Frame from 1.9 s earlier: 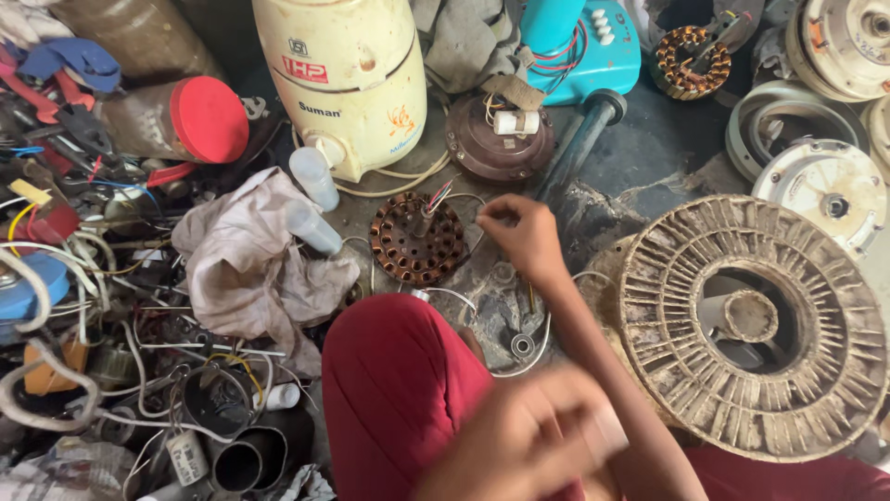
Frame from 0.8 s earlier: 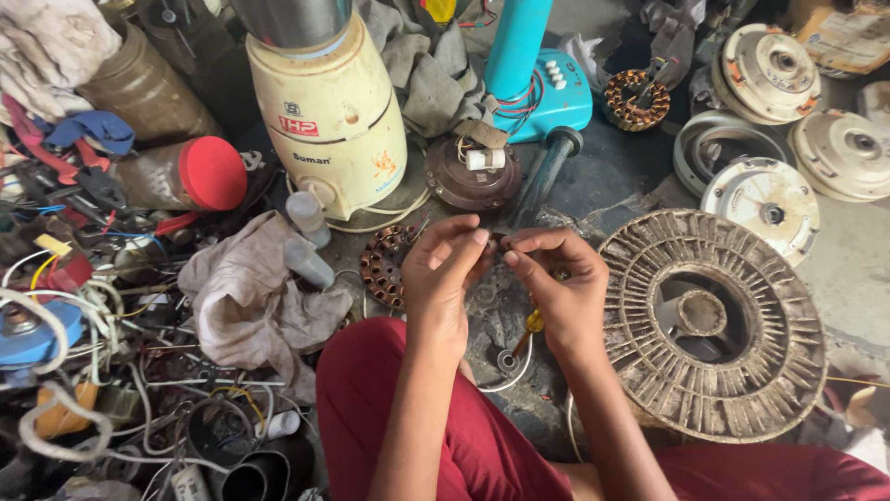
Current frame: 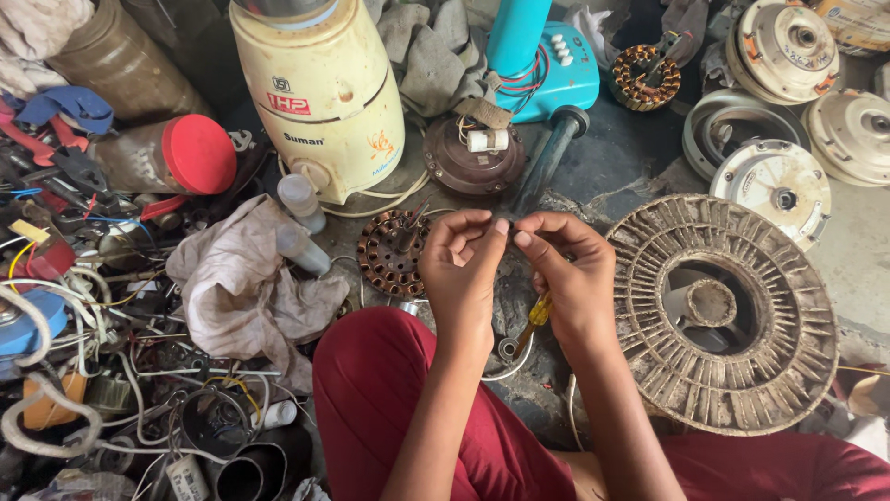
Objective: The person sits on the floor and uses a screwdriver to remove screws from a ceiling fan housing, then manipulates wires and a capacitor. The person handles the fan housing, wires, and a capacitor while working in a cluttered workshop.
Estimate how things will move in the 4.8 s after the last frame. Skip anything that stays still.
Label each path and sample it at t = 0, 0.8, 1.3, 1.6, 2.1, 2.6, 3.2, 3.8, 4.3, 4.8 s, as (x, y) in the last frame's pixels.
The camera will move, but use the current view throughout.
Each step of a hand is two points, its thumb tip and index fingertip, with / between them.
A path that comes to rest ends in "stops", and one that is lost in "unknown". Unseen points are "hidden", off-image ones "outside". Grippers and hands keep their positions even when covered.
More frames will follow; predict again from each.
yellow-handled screwdriver: (540, 310) (536, 304) (568, 300) (579, 304) (587, 312) (646, 338) (739, 378) outside outside outside
small dark screw: (510, 228) (521, 227) (544, 237) (544, 235) (546, 242) (563, 240) hidden hidden outside outside
left hand: (499, 226)/(485, 218) (514, 232)/(495, 227) (534, 246)/(516, 235) (538, 243)/(535, 228) (539, 246)/(539, 236) (545, 249)/(555, 234) outside/(572, 459) outside outside outside
right hand: (520, 238)/(524, 227) (530, 234)/(535, 220) (551, 237)/(552, 226) (554, 240)/(553, 226) (556, 248)/(556, 231) (577, 243)/(578, 229) (755, 303)/(767, 300) outside outside outside

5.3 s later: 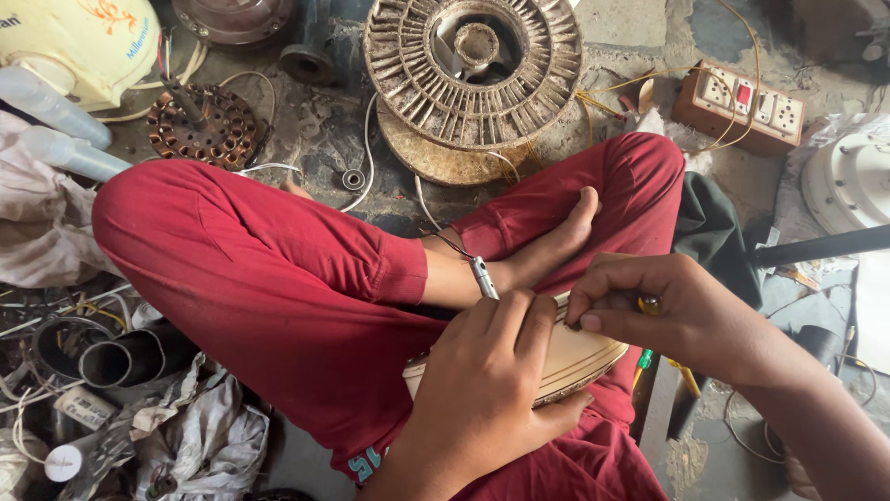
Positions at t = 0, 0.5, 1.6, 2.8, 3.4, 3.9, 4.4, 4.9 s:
yellow-handled screwdriver: (648, 303) (651, 323) hidden (644, 253) (629, 261) (639, 249) (630, 254) (616, 255)
cream ceiling fan housing: (528, 354) (518, 351) (531, 352) (539, 344) (541, 342) (539, 343) (533, 357) (526, 374)
small dark screw: (573, 324) (571, 318) (567, 321) (577, 304) (575, 300) (592, 306) (575, 323) (564, 331)
left hand: (583, 396)/(552, 309) (580, 393)/(550, 309) (580, 401)/(551, 304) (563, 358)/(576, 271) (571, 356)/(560, 282) (570, 353)/(558, 280) (562, 361)/(547, 284) (561, 351)/(546, 276)
right hand: (587, 322)/(580, 318) (588, 327)/(581, 309) (600, 308)/(618, 276) (831, 78)/(738, 133) (876, 130)/(737, 234) (722, 186)/(649, 186) (642, 283)/(586, 217) (605, 287)/(589, 227)

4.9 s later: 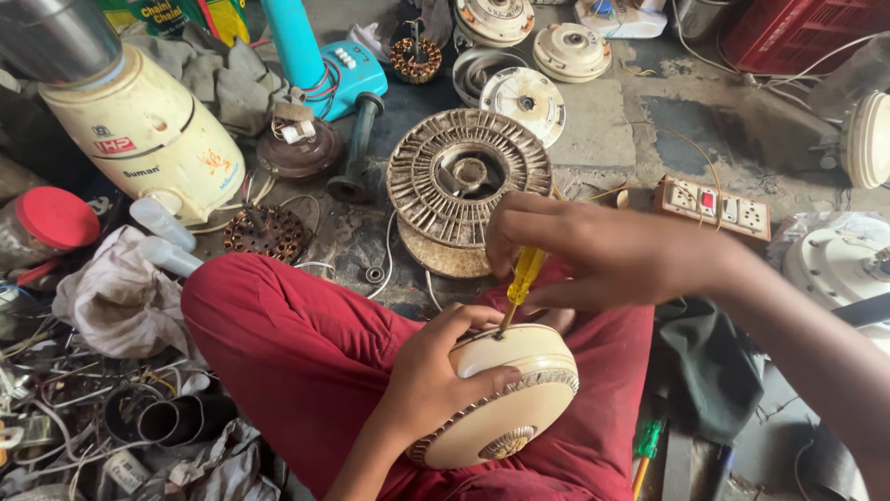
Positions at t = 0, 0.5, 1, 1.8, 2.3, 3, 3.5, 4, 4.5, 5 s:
yellow-handled screwdriver: (523, 278) (507, 261) (507, 260) (501, 249) (497, 257) (517, 249) (516, 255) (502, 252) (496, 247) (494, 246)
cream ceiling fan housing: (494, 395) (493, 388) (494, 386) (485, 375) (492, 379) stops
small dark screw: (498, 335) (495, 326) (498, 321) (487, 308) (502, 319) (493, 311) stops
left hand: (518, 372)/(501, 315) (514, 367)/(497, 317) (501, 337)/(495, 323) (482, 299)/(498, 297) (483, 303)/(496, 300) (454, 270)/(500, 288) (450, 274)/(500, 290) (446, 272)/(499, 292) (439, 266)/(498, 288) (456, 274)/(499, 294)
right hand: (520, 300)/(503, 263) (500, 261)/(480, 215) (511, 262)/(486, 212) (512, 245)/(490, 211) (506, 247)/(492, 216) (537, 240)/(519, 210) (551, 249)/(539, 221) (522, 245)/(488, 212) (498, 249)/(464, 210) (494, 246)/(467, 185)

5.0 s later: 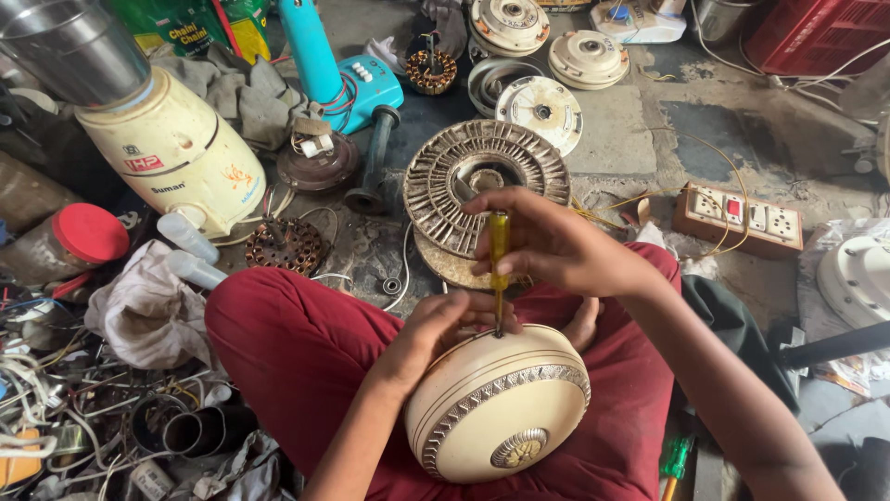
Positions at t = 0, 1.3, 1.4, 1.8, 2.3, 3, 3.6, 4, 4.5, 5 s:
yellow-handled screwdriver: (499, 267) (500, 264) (498, 261) (505, 259) (507, 271) (499, 261) (521, 272) (512, 272) (495, 269) (499, 266)
left hand: (461, 295)/(506, 315) (496, 326)/(504, 277) (495, 325)/(502, 271) (501, 324)/(491, 250) (497, 328)/(491, 254) (490, 317)/(488, 257) (503, 332)/(500, 260) (502, 332)/(500, 265) (499, 327)/(495, 276) (489, 319)/(488, 256)
right hand: (500, 267)/(471, 206) (507, 277)/(485, 213) (504, 272)/(491, 209) (481, 286)/(502, 199) (501, 257)/(489, 222) (493, 248)/(493, 199) (499, 258)/(491, 177) (509, 248)/(515, 181) (517, 249)/(500, 209) (487, 249)/(508, 182)

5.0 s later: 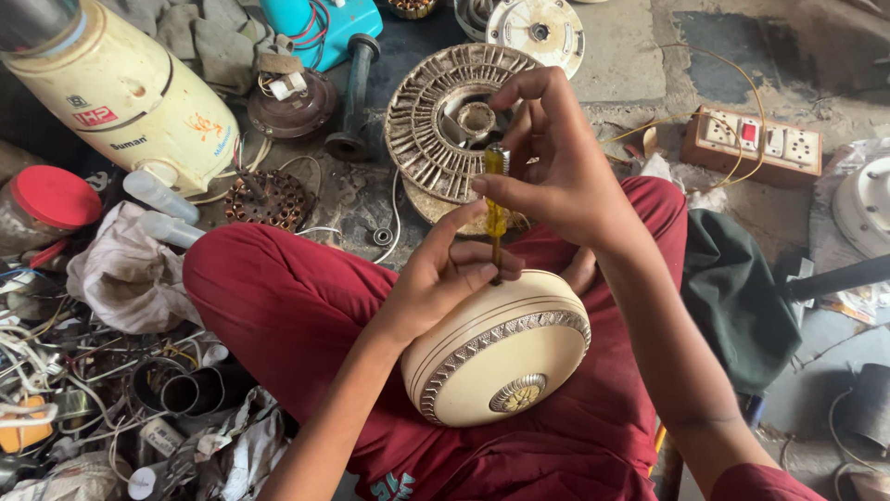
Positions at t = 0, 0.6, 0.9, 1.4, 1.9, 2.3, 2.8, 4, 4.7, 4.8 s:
yellow-handled screwdriver: (495, 212) (496, 207) (497, 210) (485, 207) (505, 209) (502, 213) (506, 211) (505, 231) (515, 226) (516, 225)
left hand: (486, 270)/(484, 201) (491, 271)/(488, 205) (493, 273)/(495, 208) (495, 273)/(479, 190) (499, 273)/(490, 199) (498, 273)/(493, 201) (499, 273)/(493, 197) (530, 334)/(537, 267) (512, 306)/(524, 269) (502, 288)/(517, 256)
right hand: (482, 193)/(503, 112) (481, 183)/(502, 117) (516, 183)/(496, 138) (493, 192)/(481, 114) (490, 183)/(505, 112) (514, 184)/(485, 133) (495, 193)/(499, 149) (568, 95)/(536, 169) (519, 118)/(511, 148) (547, 122)/(535, 149)

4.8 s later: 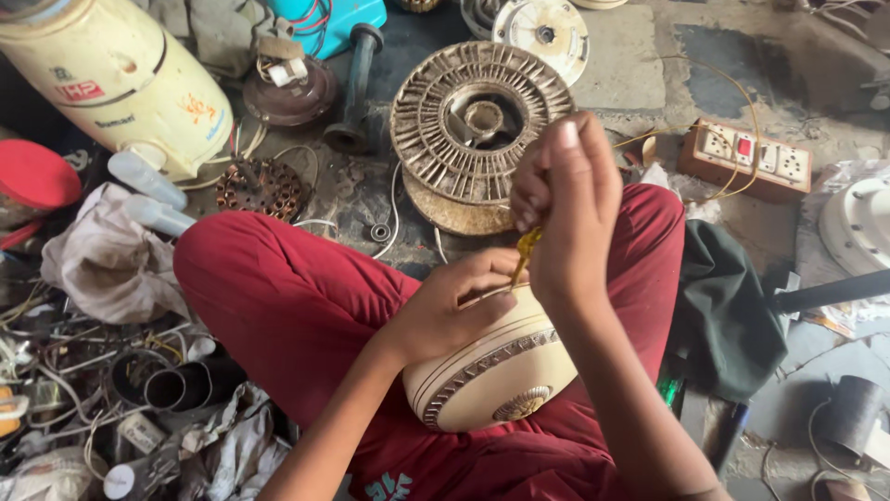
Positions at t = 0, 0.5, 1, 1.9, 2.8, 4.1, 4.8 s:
yellow-handled screwdriver: (528, 244) (517, 235) (518, 236) (495, 271) hidden (552, 293) (548, 288)
cream ceiling fan housing: (492, 359) (488, 357) (492, 358) (485, 362) (492, 392) (489, 374) (507, 374)
small dark screw: (504, 291) (502, 291) (503, 292) (488, 306) hidden (513, 322) (511, 335)
left hand: (507, 303)/(522, 270) (502, 285)/(512, 274) (503, 291)/(513, 277) (518, 365)/(515, 300) (535, 376)/(535, 283) (547, 376)/(539, 290) (534, 336)/(535, 321)
right hand: (565, 137)/(550, 164) (522, 173)/(516, 168) (536, 171)/(522, 170) (513, 154)/(511, 163) (553, 219)/(536, 227) (641, 216)/(638, 222) (608, 217)/(589, 219)

